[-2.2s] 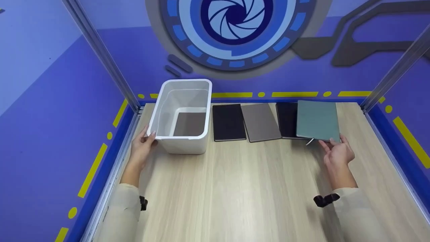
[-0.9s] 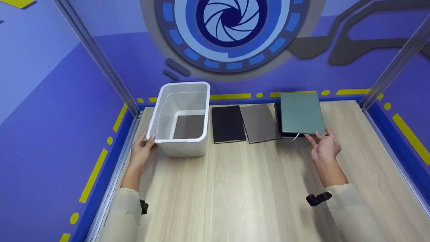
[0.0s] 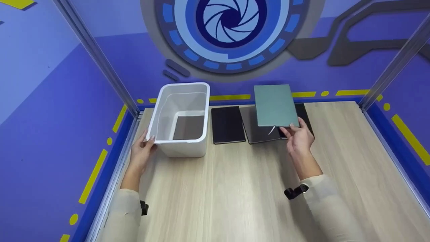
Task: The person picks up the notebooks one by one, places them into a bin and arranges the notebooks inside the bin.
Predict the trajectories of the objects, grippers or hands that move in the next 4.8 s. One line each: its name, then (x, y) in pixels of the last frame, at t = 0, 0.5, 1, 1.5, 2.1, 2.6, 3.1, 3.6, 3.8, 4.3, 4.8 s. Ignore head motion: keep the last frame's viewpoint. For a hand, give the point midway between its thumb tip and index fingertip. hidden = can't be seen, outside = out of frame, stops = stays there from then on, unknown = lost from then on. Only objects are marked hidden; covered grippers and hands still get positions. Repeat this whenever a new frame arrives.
green notebook: (275, 105) (267, 103) (265, 102) (261, 101) (246, 104) (232, 103) (216, 99) (201, 102) (197, 104) (188, 110) (185, 129)
right hand: (297, 123) (289, 120) (287, 119) (283, 119) (268, 121) (255, 119) (239, 114) (224, 115) (219, 116) (209, 120) (205, 122)

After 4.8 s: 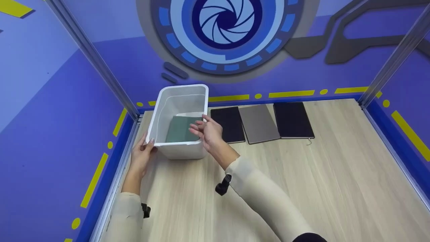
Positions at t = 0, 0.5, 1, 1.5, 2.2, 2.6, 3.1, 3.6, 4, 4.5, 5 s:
right hand: (204, 123) (209, 123) (225, 127) (263, 129) (299, 136) (308, 144) (318, 147) (318, 144) (318, 140) (312, 138) (307, 142)

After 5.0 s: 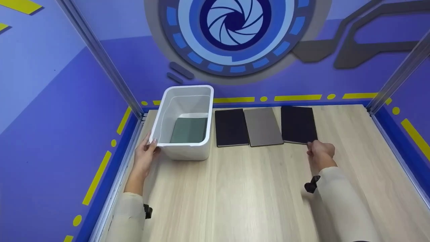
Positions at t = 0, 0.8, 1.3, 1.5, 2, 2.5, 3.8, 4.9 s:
black notebook: (299, 124) (302, 127) (307, 131) (307, 132) (307, 132) (308, 132) (310, 128) (285, 114)
right hand: (312, 147) (325, 150) (329, 152) (326, 150) (326, 151) (327, 150) (331, 146) (310, 132)

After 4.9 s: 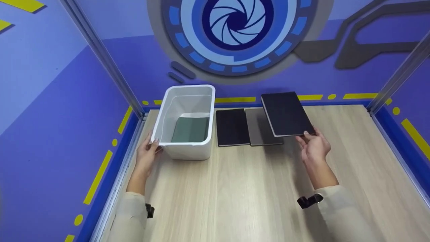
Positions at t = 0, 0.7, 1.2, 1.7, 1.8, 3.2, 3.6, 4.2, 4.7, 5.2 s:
black notebook: (287, 114) (266, 108) (250, 108) (232, 107) (228, 107) (197, 115) (193, 116) (188, 130) stops
right hand: (312, 131) (291, 125) (275, 124) (257, 121) (252, 121) (218, 125) (214, 126) (204, 130) (204, 127) (211, 127)

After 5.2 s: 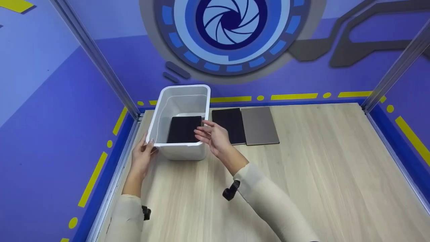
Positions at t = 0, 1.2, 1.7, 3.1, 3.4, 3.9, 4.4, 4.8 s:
gray-brown notebook: (259, 125) (259, 125) (259, 125) (263, 123) (261, 123) (258, 123) (270, 126) (272, 129)
right hand: (206, 127) (263, 136) (283, 144) (280, 145) (278, 143) (277, 144) (283, 146) (289, 142)

